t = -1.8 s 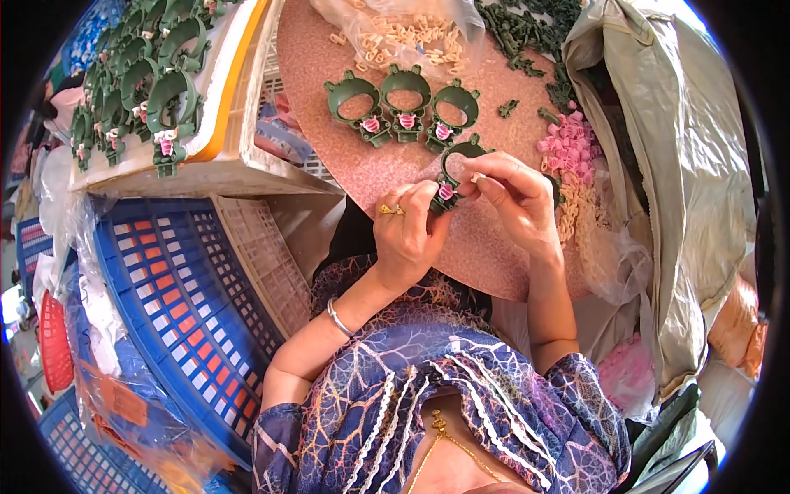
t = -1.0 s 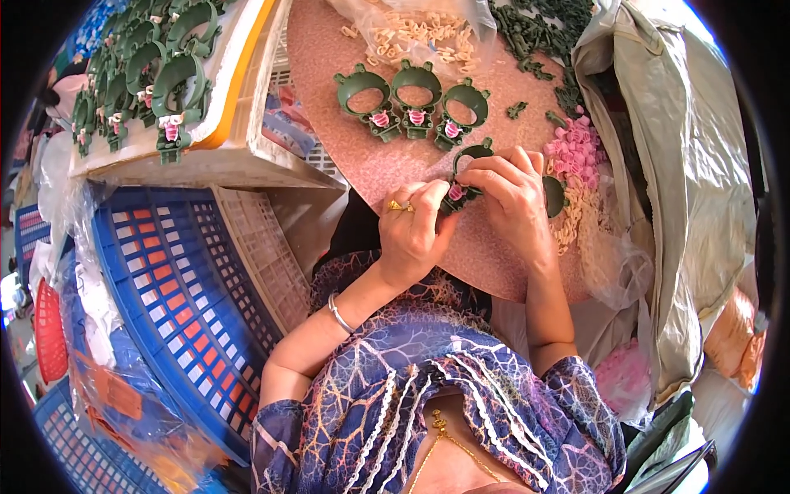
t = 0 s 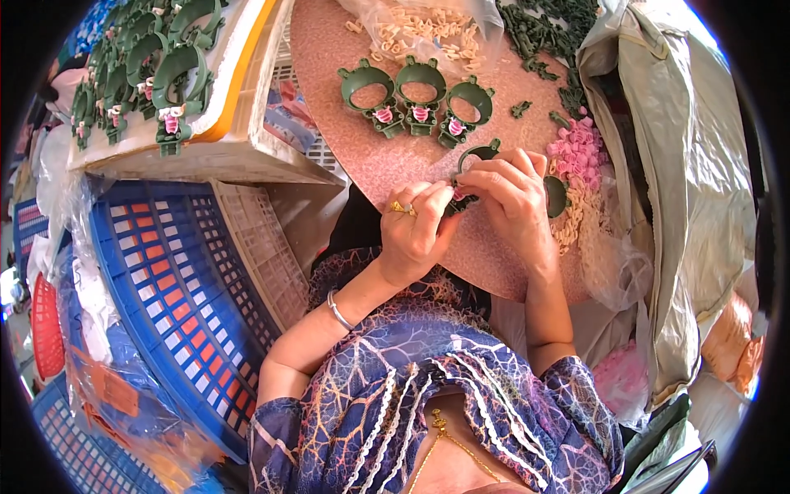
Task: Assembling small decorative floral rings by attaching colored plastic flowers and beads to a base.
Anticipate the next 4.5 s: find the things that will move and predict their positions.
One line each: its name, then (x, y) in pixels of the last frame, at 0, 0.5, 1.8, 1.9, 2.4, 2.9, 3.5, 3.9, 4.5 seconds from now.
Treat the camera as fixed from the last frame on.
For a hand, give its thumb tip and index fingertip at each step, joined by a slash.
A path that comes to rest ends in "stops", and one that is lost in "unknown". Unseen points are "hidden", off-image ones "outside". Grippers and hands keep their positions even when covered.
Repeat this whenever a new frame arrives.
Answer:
right hand: (471, 188)/(467, 181) (461, 193)/(461, 182) (567, 164)/(566, 160) (550, 163)/(551, 158) (554, 168)/(548, 157) (495, 201)/(487, 186) (479, 200)/(474, 185) (482, 195)/(486, 190) (473, 203)/(486, 187)

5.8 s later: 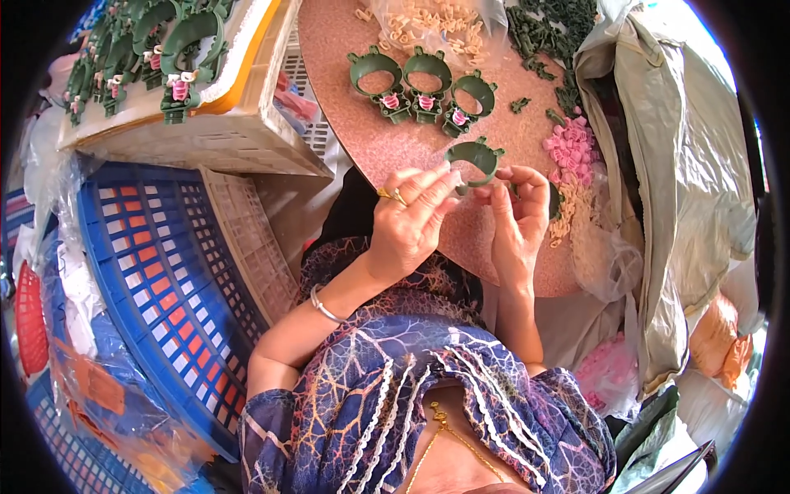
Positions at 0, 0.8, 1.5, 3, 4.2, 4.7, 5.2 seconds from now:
green plastic ring base with pink flower: (469, 168) (407, 226) (405, 235) (452, 187) stops
small dark green plastic piece: (520, 105) (520, 105) (520, 105) (516, 126) (475, 211) (465, 203) (460, 203)
left hand: (451, 201)/(456, 176) (382, 217)/(402, 228) (382, 229)/(399, 236) (443, 211)/(434, 180) stops
right hand: (494, 187)/(511, 170) (405, 195)/(406, 175) (393, 199)/(394, 187) (522, 142)/(517, 130) (473, 218)/(474, 207) (476, 207)/(473, 193) (469, 211)/(476, 162)

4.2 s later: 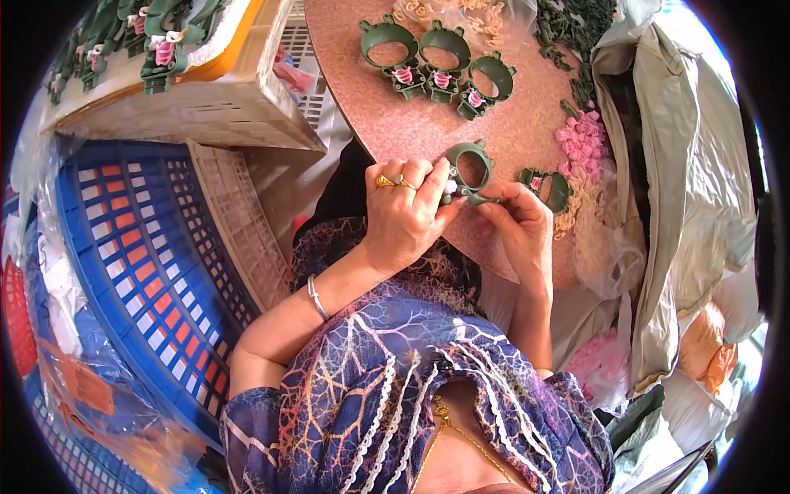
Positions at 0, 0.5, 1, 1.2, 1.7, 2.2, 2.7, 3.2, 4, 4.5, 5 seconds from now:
small dark green plastic piece: (484, 199) (475, 190) (470, 190) hidden hidden hidden hidden hidden hidden hidden hidden
small dark green plastic piece: (569, 107) (569, 107) (569, 107) (569, 107) (566, 108) (537, 131) (495, 165) (471, 161) (462, 165) hidden hidden
right hand: (480, 206)/(481, 194) (485, 194)/(482, 180) (478, 199)/(488, 148) (457, 187)/(499, 100) (569, 116)/(569, 105) (566, 108)/(563, 104) (502, 153)/(494, 143) (472, 164)/(474, 153) (466, 162)/(481, 144) (445, 164)/(471, 141) (471, 132)/(478, 92)

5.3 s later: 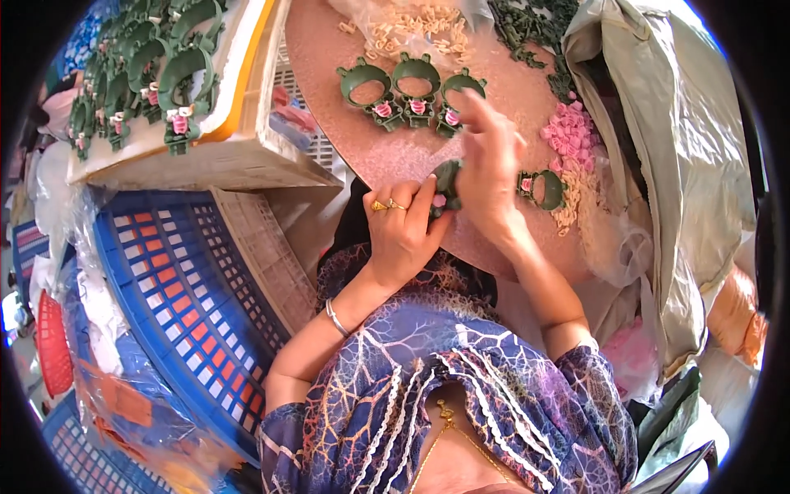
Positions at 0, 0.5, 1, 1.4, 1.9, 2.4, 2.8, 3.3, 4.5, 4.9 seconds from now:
green plastic ring base with pink flower: (446, 188) (135, 140) (90, 143) (84, 150) stops
green plastic ring base with pink flower: (460, 100) (460, 100) (460, 100) (460, 100) (460, 100) (462, 132) (472, 162) (465, 157) stops
left hand: (446, 213)/(435, 178) (114, 202)/(149, 132) (79, 154)/(96, 151) (63, 199)/(75, 192) (443, 176)/(429, 144) (448, 167)/(434, 139) (455, 205)/(443, 163) (453, 195)/(438, 162) (457, 192)/(447, 160) (459, 191)/(449, 159)
right hand: (465, 138)/(465, 95) (515, 123)/(533, 104) (504, 118)/(515, 98) (495, 118)/(506, 97) (494, 122)/(499, 100) (561, 114)/(573, 101) (571, 165)/(574, 160) (562, 178)/(565, 165) (489, 179)/(479, 163) (492, 180)/(498, 173)

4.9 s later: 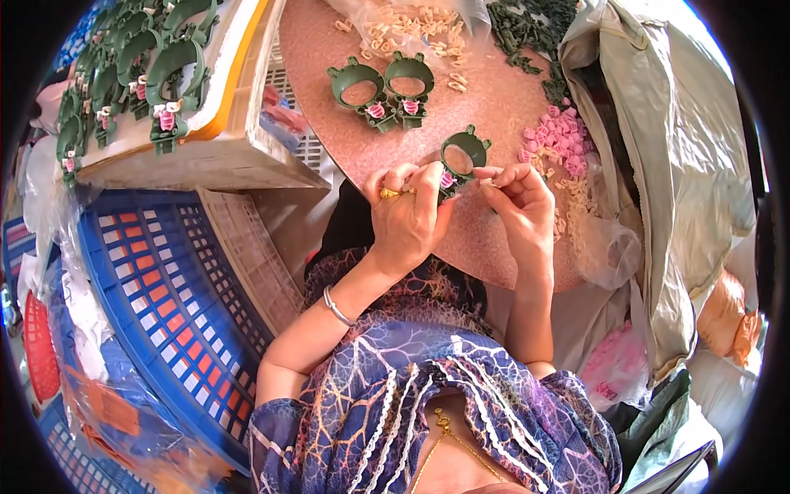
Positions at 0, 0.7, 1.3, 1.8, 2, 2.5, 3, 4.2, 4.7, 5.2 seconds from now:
tiny beige plastic piece: (485, 180) (463, 178) (461, 178) (463, 182) (464, 184) hidden hidden hidden hidden hidden
tiny beige plastic piece: hidden hidden hidden hidden hidden hidden hidden (466, 136) (459, 155) (452, 174)
right hand: (485, 185)/(491, 178) (474, 182)/(475, 177) (473, 183)/(473, 178) (468, 185)/(482, 175) (470, 187)/(477, 177) (468, 182)/(476, 158) (462, 173)/(476, 139) (474, 133)/(476, 125) (475, 177)/(465, 172) (475, 183)/(460, 170)

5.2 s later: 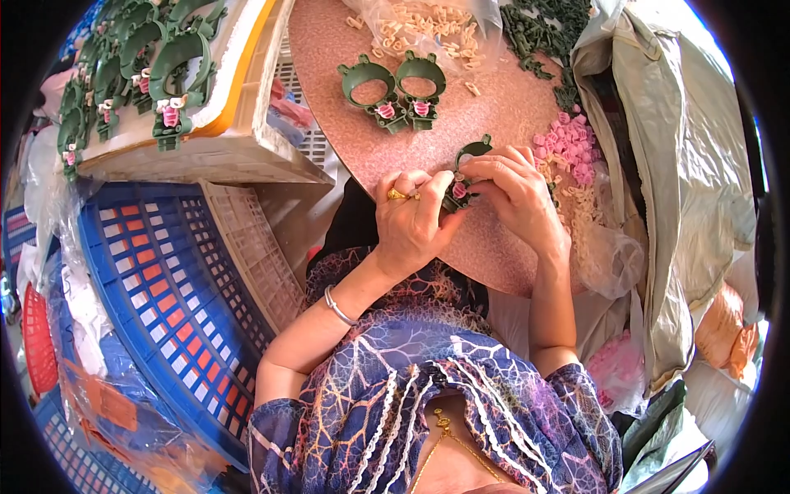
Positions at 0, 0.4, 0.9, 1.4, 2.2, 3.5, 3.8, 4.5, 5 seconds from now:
green plastic ring base with pink flower: (468, 172) (470, 172) (470, 169) (433, 192) (410, 229) (450, 194) (445, 192) (467, 202) (465, 198)
left hand: (464, 210)/(450, 173) (463, 210)/(450, 176) (455, 200)/(455, 172) (404, 212)/(415, 203) (402, 233)/(389, 235) (453, 221)/(438, 173) (448, 219)/(433, 171) (458, 228)/(451, 191) (459, 225)/(453, 185)
right hand: (483, 187)/(468, 174) (480, 181)/(471, 165) (514, 171)/(519, 159) (515, 186)/(519, 179) (406, 204)/(408, 164) (536, 59)/(543, 42) outside outside outside

